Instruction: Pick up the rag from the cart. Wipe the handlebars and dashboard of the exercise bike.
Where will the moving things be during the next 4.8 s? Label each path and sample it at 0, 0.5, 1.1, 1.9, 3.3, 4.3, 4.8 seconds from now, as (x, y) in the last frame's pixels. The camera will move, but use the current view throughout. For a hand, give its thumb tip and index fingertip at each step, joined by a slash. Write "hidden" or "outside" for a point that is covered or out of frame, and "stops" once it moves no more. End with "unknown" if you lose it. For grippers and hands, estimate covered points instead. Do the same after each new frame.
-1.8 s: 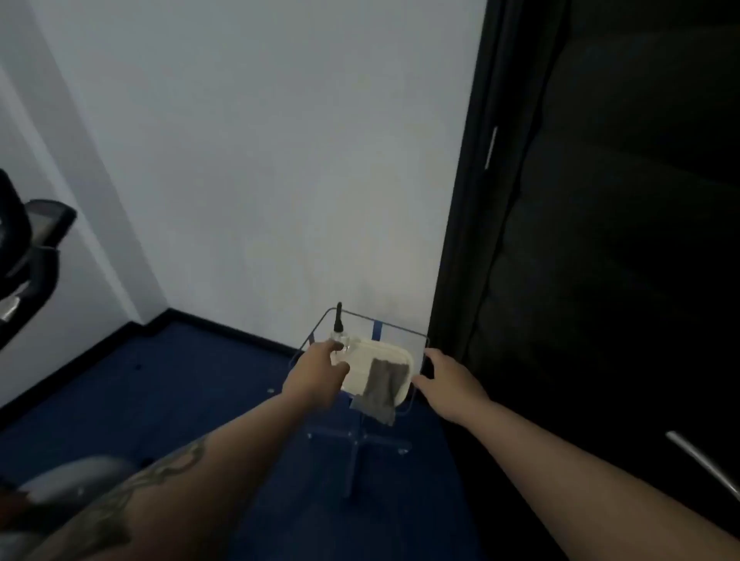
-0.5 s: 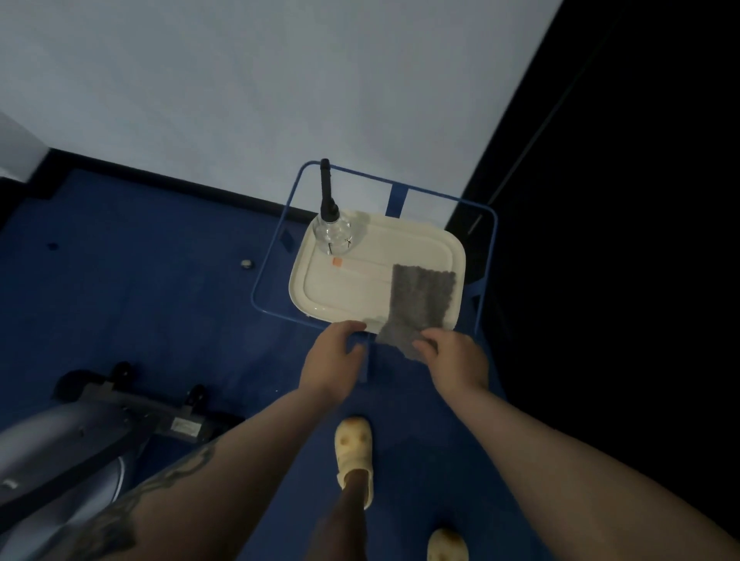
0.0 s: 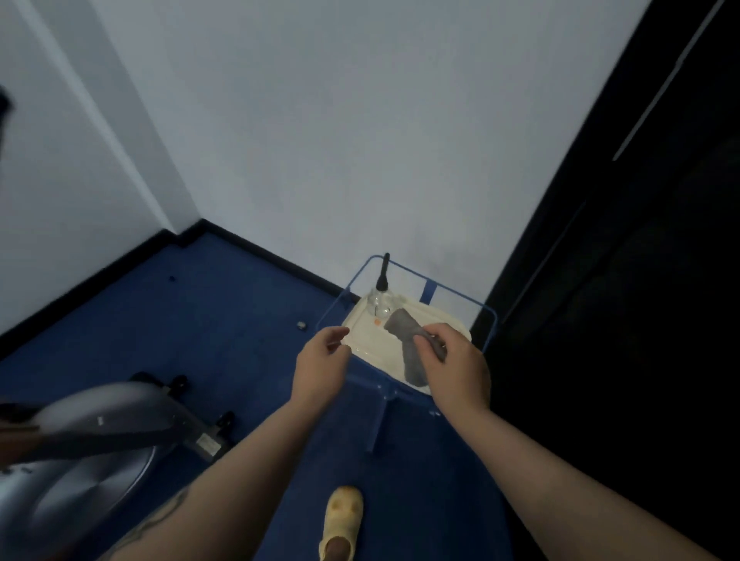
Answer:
gray cloth rag: (409, 345) (241, 439) outside outside outside outside outside
left hand: (343, 348)/(349, 328) (99, 450)/(105, 405) outside outside outside outside outside
right hand: (419, 336)/(418, 343) (242, 377)/(241, 380) outside outside outside outside outside

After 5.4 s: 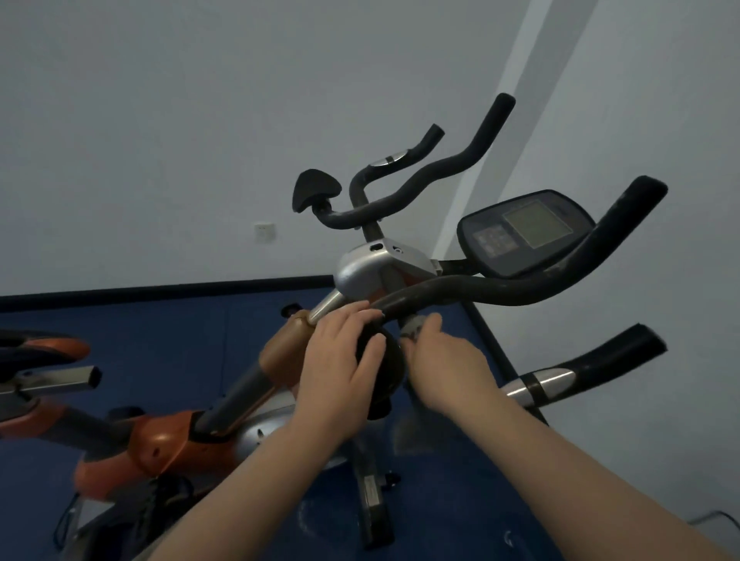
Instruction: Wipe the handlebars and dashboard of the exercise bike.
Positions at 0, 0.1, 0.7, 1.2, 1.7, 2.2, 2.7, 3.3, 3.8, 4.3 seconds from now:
gray cloth rag: (414, 329) (432, 418) (417, 368) (415, 379) (415, 328) (418, 343) (524, 369) (570, 362) (608, 414) (624, 363)
left hand: (379, 332)/(385, 311) (374, 331)/(385, 313) (375, 339)/(383, 314) (377, 339)/(386, 315) (374, 339)/(385, 314) (376, 339)/(383, 311) (468, 375)/(488, 352) (502, 385)/(507, 385) (499, 388)/(505, 396) (386, 328)/(394, 313)
right hand: (401, 333)/(422, 331) (403, 317)/(420, 321) (419, 335)/(429, 317) (419, 332)/(427, 322) (405, 349)/(402, 316) (420, 366)/(431, 324) (568, 356)/(552, 339) (545, 362)/(540, 365) (560, 319)/(593, 327) (524, 340)/(537, 380)

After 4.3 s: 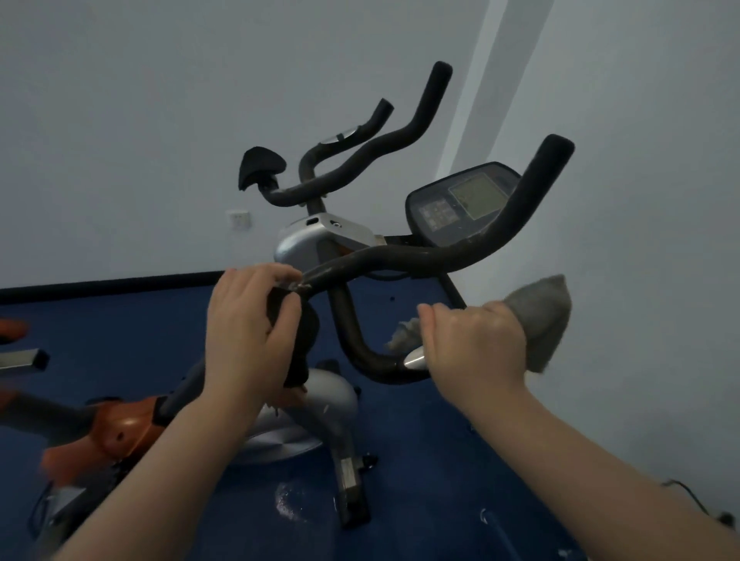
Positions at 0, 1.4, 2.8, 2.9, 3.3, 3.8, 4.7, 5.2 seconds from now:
gray cloth rag: (526, 322) (350, 350) (255, 313) (254, 311) (259, 323) (277, 327) (312, 239) (293, 272)
left hand: (293, 293)/(301, 279) (274, 294)/(291, 285) (199, 322)/(240, 312) (205, 317)/(237, 308) (215, 310)/(239, 307) (223, 303)/(239, 297) (284, 298)/(269, 279) (287, 300)/(253, 289)
right hand: (434, 303)/(449, 343) (318, 291)/(333, 307) (249, 358)/(247, 323) (239, 345)/(243, 309) (229, 349)/(242, 321) (262, 347)/(276, 330) (317, 234)/(314, 209) (314, 274)/(303, 283)

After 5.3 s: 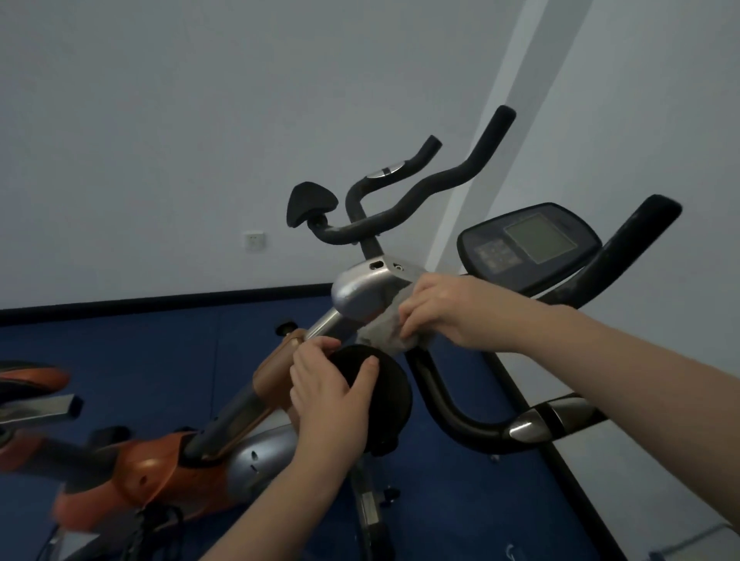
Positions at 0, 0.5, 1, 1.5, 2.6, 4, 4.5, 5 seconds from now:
gray cloth rag: (387, 325) (409, 306) (430, 300) (481, 296) (558, 271) (645, 189) (677, 183) (569, 315)
left hand: (375, 360)/(342, 344) (385, 332)/(381, 326) (384, 337)/(393, 327) (434, 304)/(449, 301) (502, 298)/(517, 291) (520, 306)/(534, 299) (518, 305)/(532, 298) (510, 304)/(520, 305)
right hand: (416, 319)/(397, 329) (431, 311)/(410, 305) (461, 320)/(440, 308) (508, 334)/(484, 306) (582, 302)/(549, 285) (644, 186)/(673, 169) (672, 196)/(717, 175) (587, 295)/(576, 279)

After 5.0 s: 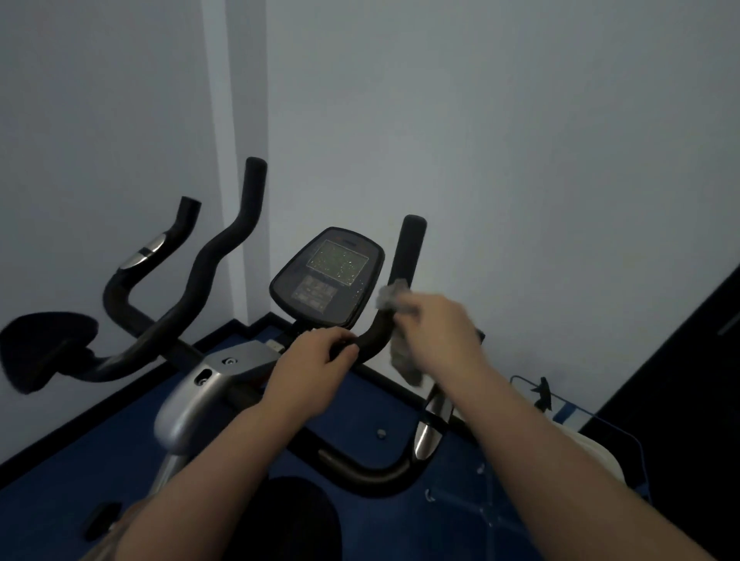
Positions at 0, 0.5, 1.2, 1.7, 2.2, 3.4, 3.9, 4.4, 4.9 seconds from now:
gray cloth rag: (400, 330) (347, 329) (227, 447) (258, 454) (299, 437) (444, 359) (241, 394) (159, 418) (252, 355)
left hand: (355, 345)/(361, 338) (282, 427)/(270, 388) (210, 489)/(236, 476) (207, 497)/(233, 488) (261, 461)/(280, 443) (357, 430)/(363, 412) (225, 499)/(230, 489) (117, 445)/(130, 425) (192, 386)/(182, 365)
right hand: (404, 310)/(389, 299) (325, 339)/(335, 338) (216, 460)/(229, 455) (264, 459)/(259, 462) (301, 428)/(304, 440) (436, 357)/(448, 351) (211, 386)/(212, 357) (163, 416)/(150, 394) (257, 355)/(250, 335)

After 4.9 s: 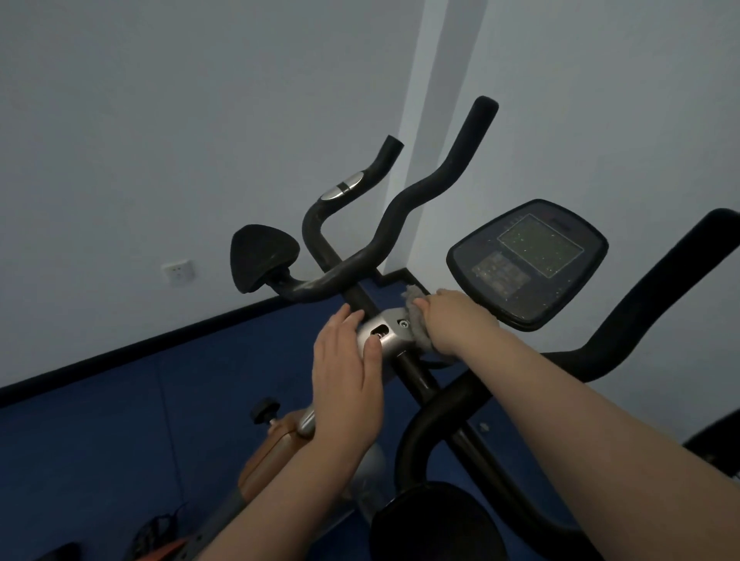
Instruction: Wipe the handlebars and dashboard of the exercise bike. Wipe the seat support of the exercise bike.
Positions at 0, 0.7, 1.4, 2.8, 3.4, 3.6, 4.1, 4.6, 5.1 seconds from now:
gray cloth rag: (417, 319) (386, 354) outside hidden outside outside outside outside (13, 316)
left hand: (370, 336)/(362, 309) (345, 374)/(336, 341) outside unknown
right hand: (424, 321)/(419, 297) (379, 316)/(383, 318) outside unknown

